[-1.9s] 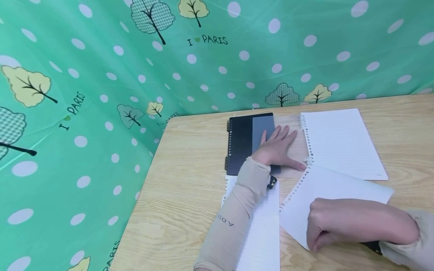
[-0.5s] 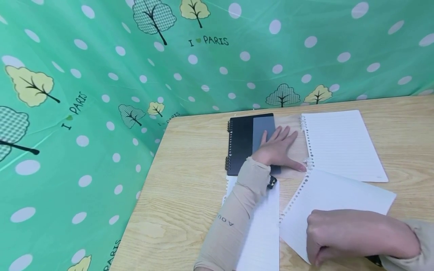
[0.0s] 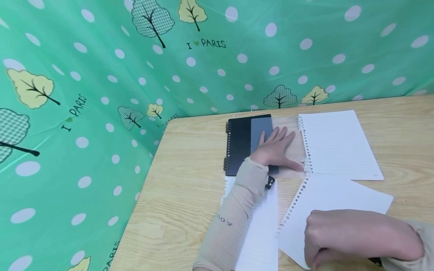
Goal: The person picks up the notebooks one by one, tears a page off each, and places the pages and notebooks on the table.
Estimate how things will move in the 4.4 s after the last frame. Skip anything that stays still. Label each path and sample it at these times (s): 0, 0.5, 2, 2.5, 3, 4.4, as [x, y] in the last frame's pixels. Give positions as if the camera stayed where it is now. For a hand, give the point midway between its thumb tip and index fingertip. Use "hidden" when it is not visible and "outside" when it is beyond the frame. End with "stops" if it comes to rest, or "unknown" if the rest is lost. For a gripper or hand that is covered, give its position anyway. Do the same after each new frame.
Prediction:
white lined loose-leaf sheet: [334, 205] [327, 196] [332, 197] [339, 187] [335, 220] [323, 230]
left hand: [298, 149] [300, 148] [283, 202] [278, 171] [280, 173] [286, 186]
right hand: [323, 268] [310, 253] [333, 185] [354, 165] unknown

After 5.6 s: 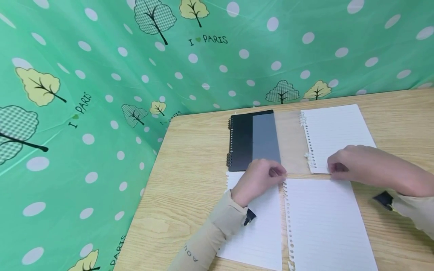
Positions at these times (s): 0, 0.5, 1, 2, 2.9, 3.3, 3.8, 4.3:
left hand: [284, 177] [266, 158] [256, 151] [251, 146] [262, 162] [262, 161] [259, 156] [255, 148]
right hand: [332, 179] [321, 169] [316, 168] [316, 166] [310, 166] [311, 168] [310, 165] [311, 165]

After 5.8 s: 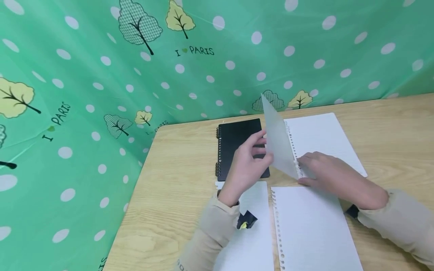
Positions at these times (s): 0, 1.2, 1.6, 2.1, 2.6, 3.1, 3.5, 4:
left hand: [267, 142] [301, 151] [306, 156] [309, 164] [309, 167] [311, 170] [311, 173] [311, 175]
right hand: [297, 174] [310, 132] [317, 126] [322, 129] [332, 133] [342, 133] [347, 132] [355, 134]

